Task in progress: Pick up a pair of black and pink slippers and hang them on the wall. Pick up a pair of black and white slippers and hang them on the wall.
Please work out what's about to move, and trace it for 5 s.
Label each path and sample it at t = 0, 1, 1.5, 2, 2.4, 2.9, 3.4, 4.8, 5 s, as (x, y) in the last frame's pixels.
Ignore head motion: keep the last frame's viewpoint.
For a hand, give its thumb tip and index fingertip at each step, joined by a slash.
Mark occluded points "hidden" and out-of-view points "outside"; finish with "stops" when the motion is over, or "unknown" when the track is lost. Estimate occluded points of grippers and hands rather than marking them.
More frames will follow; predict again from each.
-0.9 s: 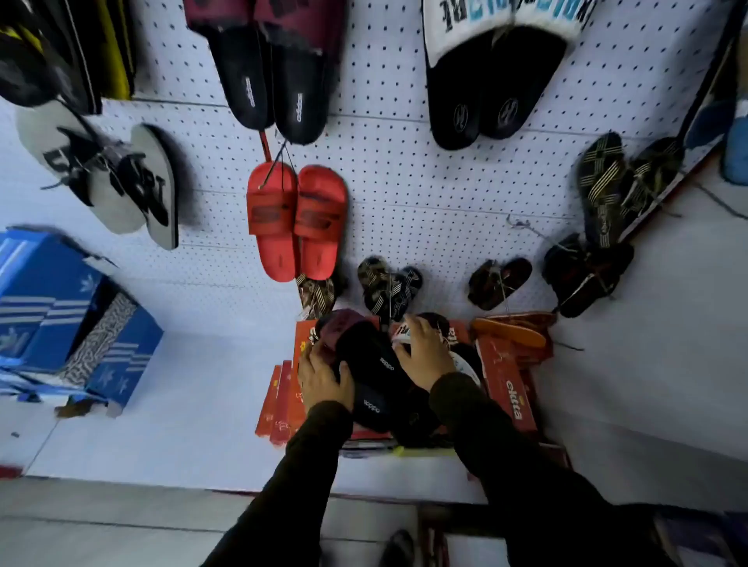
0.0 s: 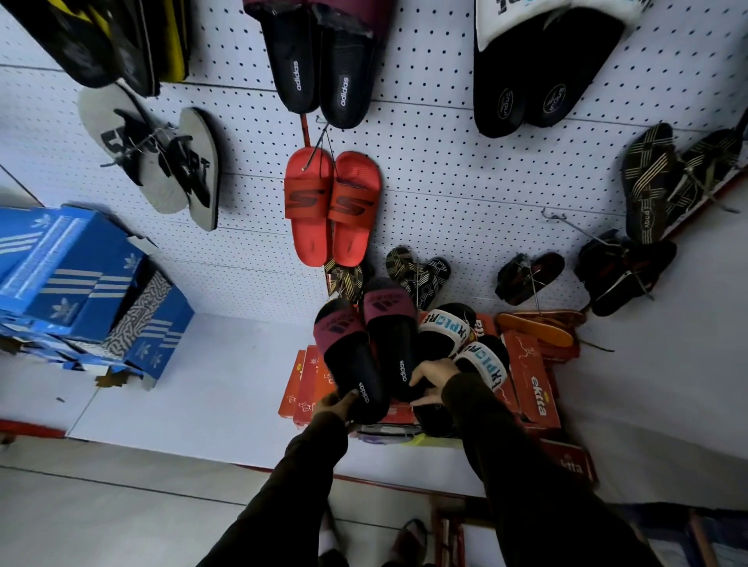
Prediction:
black and pink Adidas slippers pair: (372, 346) outside (293, 16) (302, 56) stops
black and white Explore slippers pair: (462, 355) (462, 355) (462, 355) (462, 355) (440, 352) (455, 357) (459, 349) outside (596, 25)
left hand: (358, 393)/(351, 394) (250, 111)/(244, 99) (245, 93)/(238, 88) (289, 179)/(274, 176) (373, 325)/(369, 323) (417, 367)/(403, 360) (416, 380)/(409, 378) (514, 102)/(494, 96) (502, 130)/(485, 123)
right hand: (411, 390)/(409, 375) (358, 130)/(386, 94) (339, 126)/(363, 103) (347, 200)/(363, 188) (434, 342)/(445, 340) (455, 414)/(460, 403) (465, 404)/(469, 399) (635, 114)/(654, 78) (608, 135)/(628, 103)

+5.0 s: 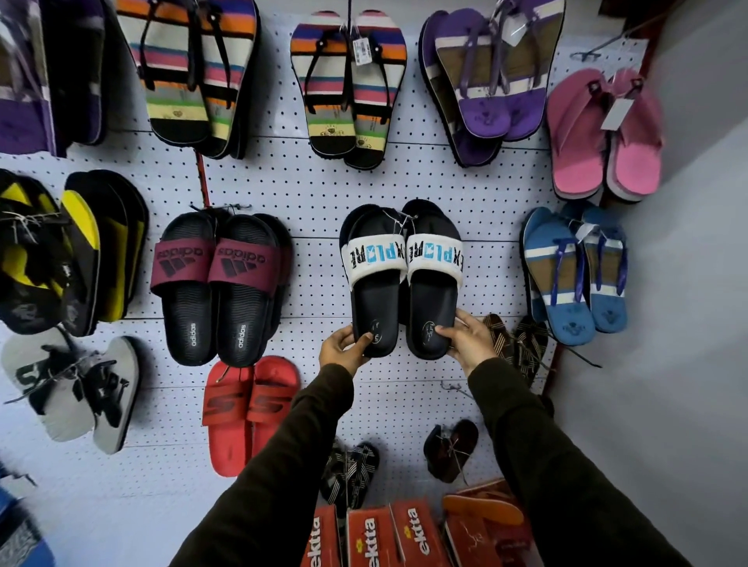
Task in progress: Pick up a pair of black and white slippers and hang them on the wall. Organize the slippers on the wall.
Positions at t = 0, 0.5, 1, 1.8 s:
black and white Explore slippers pair: (403, 278) (401, 268) (392, 269) (378, 269)
left hand: (369, 336)/(360, 331) (407, 281)/(392, 247) (377, 275)/(370, 246) (199, 298)/(190, 265)
right hand: (437, 333)/(446, 311) (427, 274)/(428, 249) (417, 274)/(422, 252) (224, 300)/(227, 267)

